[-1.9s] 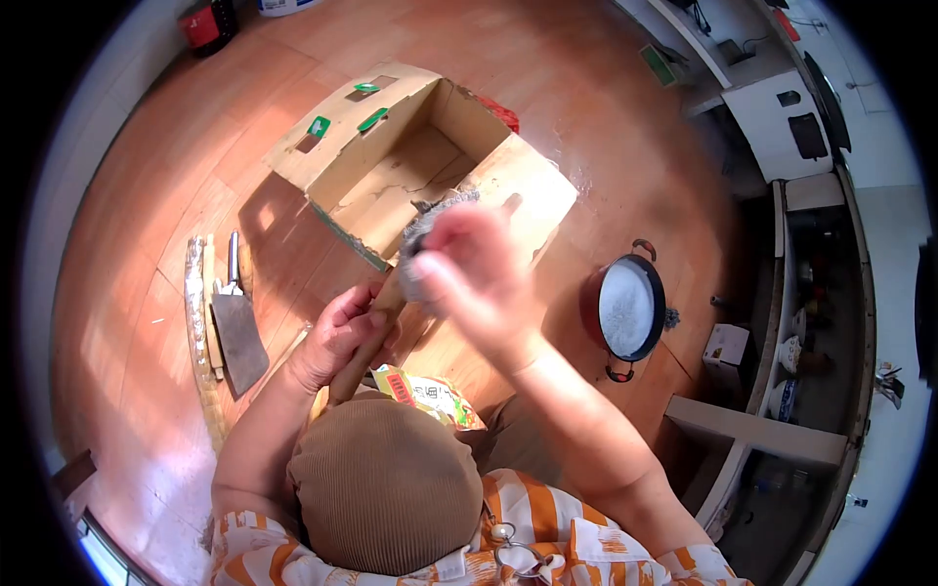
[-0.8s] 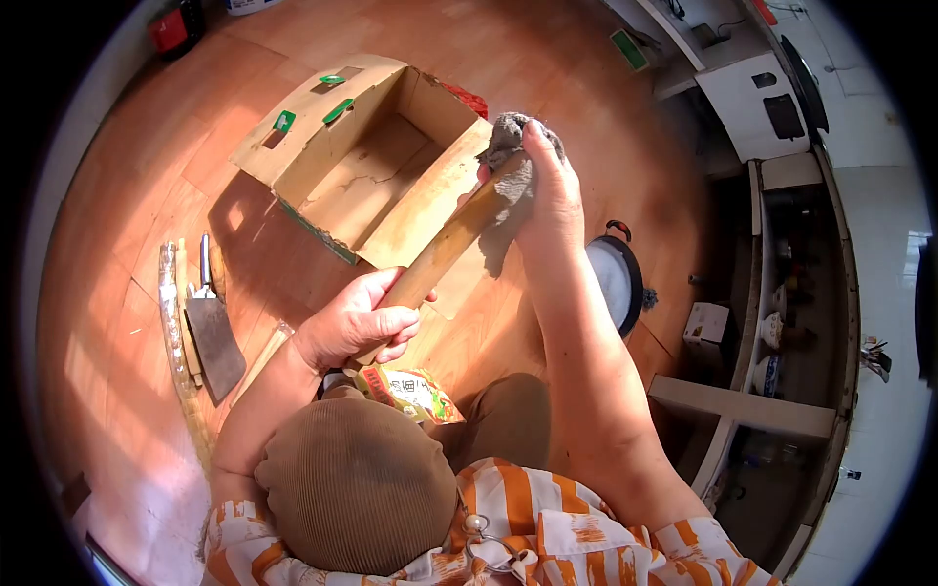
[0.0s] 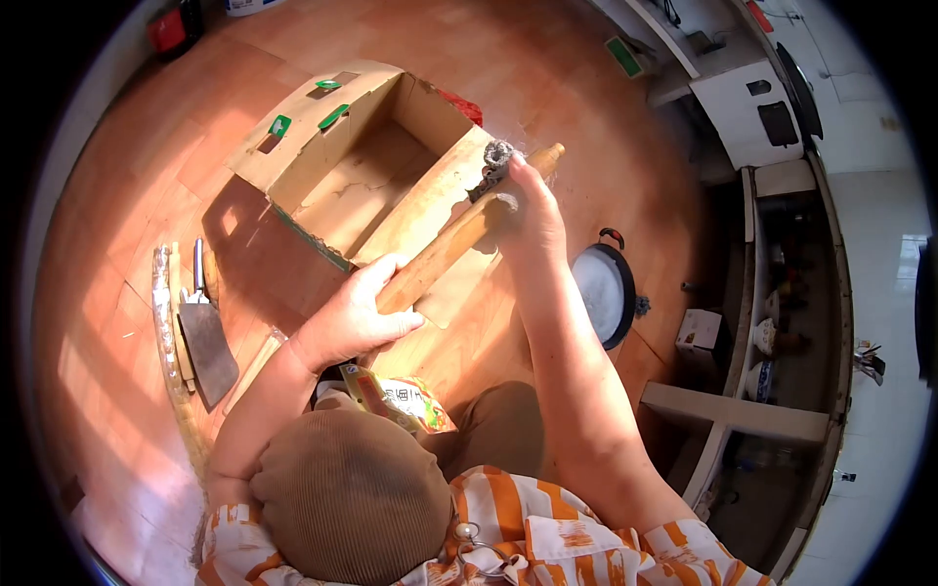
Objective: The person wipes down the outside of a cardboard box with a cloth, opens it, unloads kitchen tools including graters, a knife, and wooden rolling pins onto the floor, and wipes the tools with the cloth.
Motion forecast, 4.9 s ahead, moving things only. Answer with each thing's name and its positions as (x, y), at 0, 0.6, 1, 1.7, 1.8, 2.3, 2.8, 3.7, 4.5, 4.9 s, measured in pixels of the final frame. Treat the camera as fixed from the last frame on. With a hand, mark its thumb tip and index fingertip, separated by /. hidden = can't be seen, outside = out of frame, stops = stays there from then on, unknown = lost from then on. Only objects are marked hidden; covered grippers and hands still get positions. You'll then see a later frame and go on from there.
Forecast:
darker wooden rolling pin: (447, 249) (446, 242) (453, 226) (394, 258) (386, 269) (359, 291) (335, 279) (329, 276) (358, 251) (375, 280)
gray cloth: (497, 176) (539, 149) (471, 170) hidden hidden hidden (460, 380) (450, 357) (413, 306) (388, 270)
left hand: (420, 312)/(420, 270) (394, 305)/(394, 264) (416, 298)/(409, 267) (405, 241)/(409, 232) (396, 241)/(401, 239) (359, 236)/(357, 241) (280, 210)/(284, 217) (265, 198)/(269, 207) (407, 284)/(397, 286) (355, 236)/(399, 277)
right hand: (518, 160)/(508, 158) (539, 133)/(546, 132) (489, 172)/(484, 172) (391, 293)/(401, 261) (391, 293)/(398, 257) (374, 339)/(387, 312) (439, 342)/(440, 341) (443, 339)/(439, 327) (391, 348)/(404, 302) (408, 311)/(395, 277)

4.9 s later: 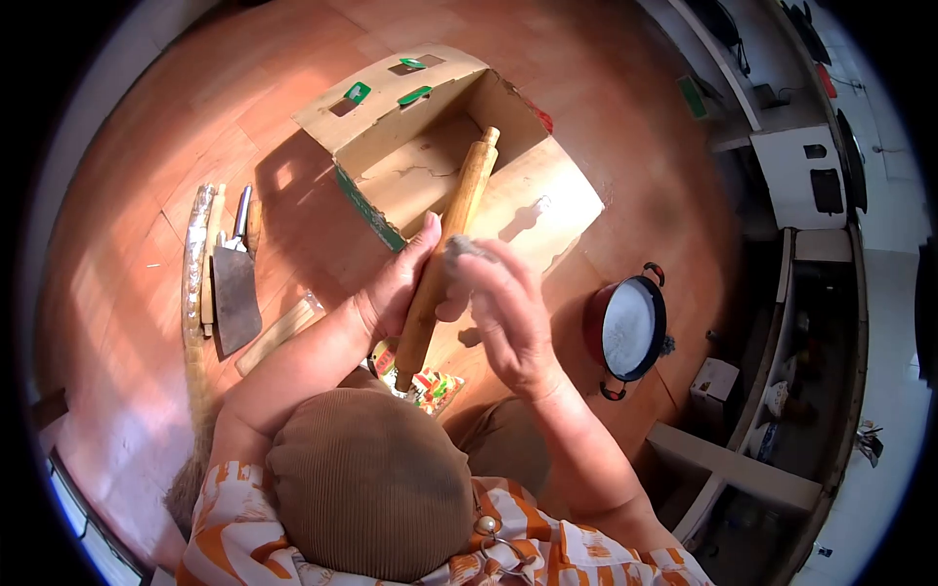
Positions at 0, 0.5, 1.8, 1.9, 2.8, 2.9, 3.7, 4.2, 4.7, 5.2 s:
darker wooden rolling pin: (441, 264) (444, 283) (508, 195) (497, 206) (403, 124) (419, 117) (439, 176) stops
long pale wooden rolling pin: (210, 261) (210, 261) (210, 261) (210, 261) (210, 261) (210, 261) (210, 261) (210, 261) (210, 261) (205, 228)
gray cloth: (462, 256) (513, 165) (467, 223) (454, 232) (457, 300) (497, 224) (546, 191) (533, 181) (530, 177) (529, 170)
left hand: (430, 216)/(466, 267) (447, 223)/(470, 281) (472, 237)/(476, 278) (471, 244)/(472, 289) (417, 64)/(412, 74) (433, 62)/(428, 70) (472, 160)/(462, 159) (480, 180)/(489, 175) (212, 228)/(206, 217) (225, 190)/(214, 182)
right hand: (472, 302)/(468, 266) (519, 176)/(509, 154) (485, 195)/(486, 197) (466, 213)/(475, 212) (456, 264)/(462, 268) (516, 196)/(516, 198) (563, 174)/(560, 169) (548, 159)/(543, 152) (546, 155)/(542, 149) (549, 145)/(543, 138)

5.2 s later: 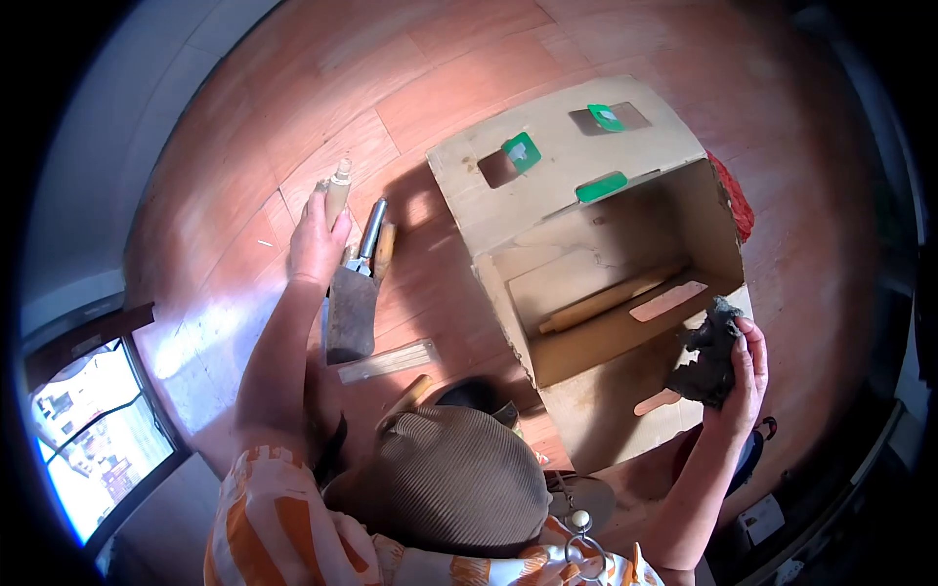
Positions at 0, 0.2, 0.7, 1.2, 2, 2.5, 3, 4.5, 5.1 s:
long pale wooden rolling pin: (328, 220) (365, 216) (558, 344) (590, 319) (646, 304) (653, 300) (671, 301) (631, 306) (630, 310)
gray cloth: (708, 356) (699, 345) (701, 320) (731, 293) (665, 313) (699, 286) (638, 336) (743, 279) (733, 281)
left hand: (347, 214)/(333, 198) (395, 211)/(377, 172) (632, 418)/(638, 377) (649, 366)/(653, 330) (612, 363)/(605, 331) (622, 375)/(638, 323) (616, 395)/(636, 359) (598, 376)/(618, 325) (594, 378)/(613, 330)
right hand: (744, 339)/(742, 319) (744, 348)/(733, 302) (661, 349)/(677, 334) (790, 301)/(765, 246) (664, 327)/(684, 305) (715, 301)/(719, 276) (621, 369)/(634, 356) (665, 332)/(709, 299) (673, 324)/(709, 296)

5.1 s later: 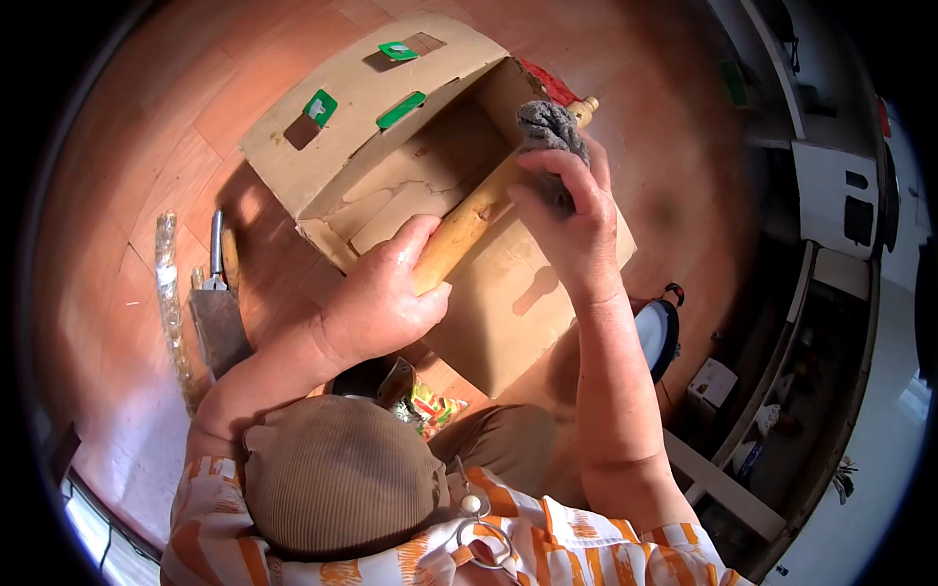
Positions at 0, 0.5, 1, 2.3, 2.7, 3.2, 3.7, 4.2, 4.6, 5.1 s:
long pale wooden rolling pin: (472, 220) (469, 215) (469, 210) (527, 202) (523, 225) (505, 232) (484, 203) (528, 241) (532, 205) (373, 207)
gray cloth: (551, 138) (543, 135) (553, 128) (522, 110) (676, 116) (640, 118) (614, 105) (650, 128) (522, 149) (404, 306)
left hand: (443, 285)/(444, 231) (436, 285)/(441, 227) (442, 281)/(439, 222) (471, 334)/(482, 295) (447, 305)/(444, 264) (440, 343)/(450, 303) (425, 260)/(429, 218) (459, 302)/(454, 262) (497, 321)/(473, 262) (369, 90)/(377, 103)
right hand: (505, 203)/(529, 159) (502, 201)/(528, 162) (520, 194)/(534, 158) (581, 118)/(566, 100) (717, 107)/(713, 117) (657, 141)/(661, 116) (582, 127)/(599, 116) (682, 131)/(681, 113) (540, 150)/(544, 141) (374, 337)/(400, 267)

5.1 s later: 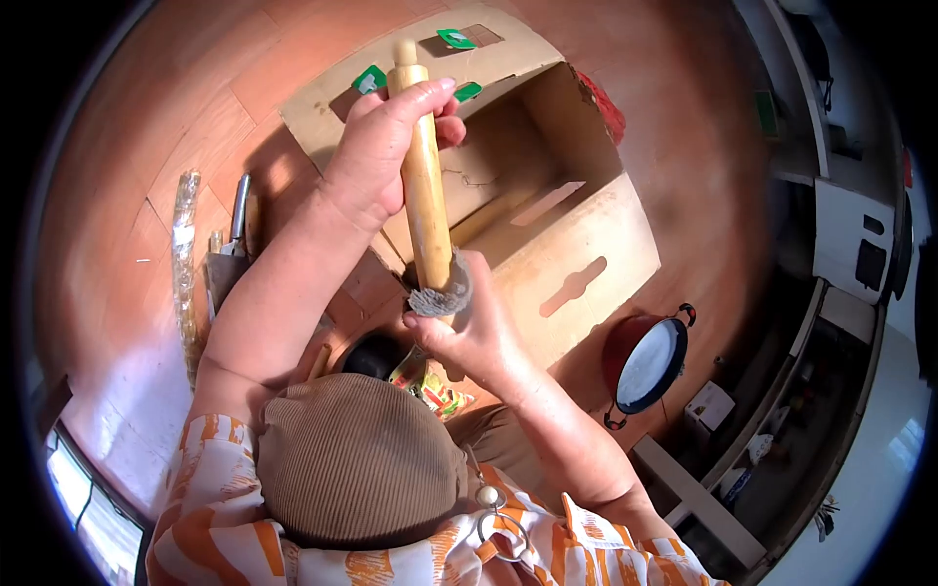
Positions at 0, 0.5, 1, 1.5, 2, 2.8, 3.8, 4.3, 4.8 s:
long pale wooden rolling pin: (424, 190) (444, 166) (488, 206) (460, 229) (449, 209) stops
gray cloth: (441, 294) (443, 238) (523, 329) (531, 295) (526, 294) (520, 295) (513, 300) (509, 307) (498, 313)
cleaver with wooden handle: (227, 278) (227, 278) (227, 278) (227, 278) (227, 278) (227, 278) (236, 303) (202, 281) (453, 256)
left hand: (440, 72)/(444, 87) (488, 110)/(468, 121) (578, 143)/(546, 120) (531, 182)/(512, 168) (448, 143)/(451, 138) (291, 93)/(298, 86) (226, 284)/(218, 285) (171, 259)/(168, 256) (441, 210)/(432, 202)
right hand: (408, 322)/(441, 255) (442, 307)/(423, 262) (528, 361)/(531, 332) (524, 320)/(526, 296) (518, 321)/(520, 295) (518, 320)/(517, 292) (513, 317)/(512, 291) (511, 323)/(511, 298) (480, 310)/(484, 293)

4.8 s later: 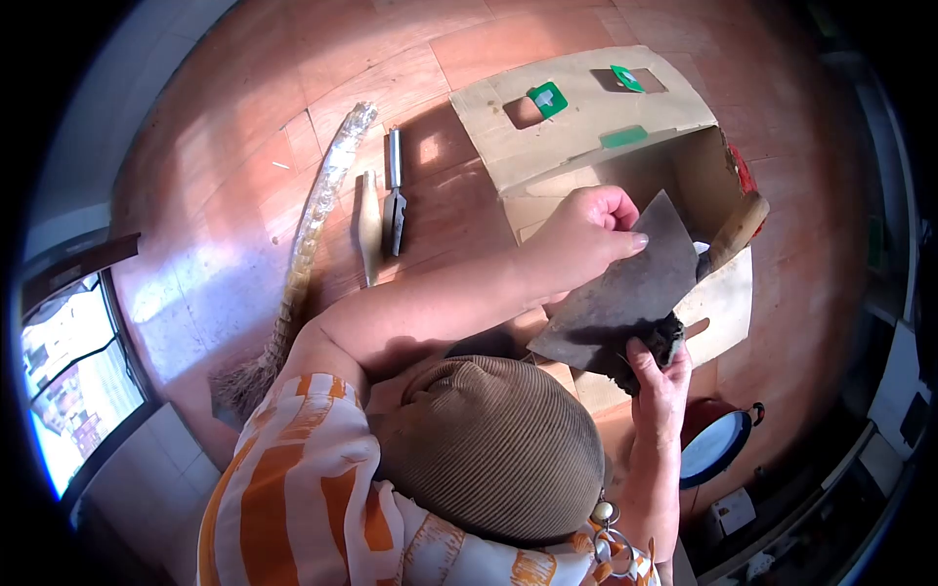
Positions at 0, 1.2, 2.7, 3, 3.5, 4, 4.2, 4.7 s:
gray cloth: (649, 349) (618, 221) (599, 174) (535, 318) (622, 215) (610, 236) (651, 311) (606, 320)
cleaver with wooden handle: (630, 286) (578, 227) (658, 211) (658, 211) (658, 211) (658, 211) (658, 211) hidden
short tapered wooden rolling pin: (369, 227) (369, 219) (635, 215) (638, 149) (681, 154) (655, 129) (631, 135) (650, 184)
left hand: (645, 243)/(640, 233) (383, 218)/(362, 197) (594, 144)/(627, 158) (594, 87)/(635, 89) (617, 98)/(656, 130) (586, 64)/(621, 84) (565, 59)/(601, 77) (612, 111)/(650, 145)
right hand: (638, 340)/(641, 327) (606, 217)/(604, 213) (600, 251)/(589, 211) (550, 362)/(536, 330) (611, 280)/(613, 231) (607, 273)/(600, 245) (681, 281)/(664, 265) (623, 293)/(639, 261)

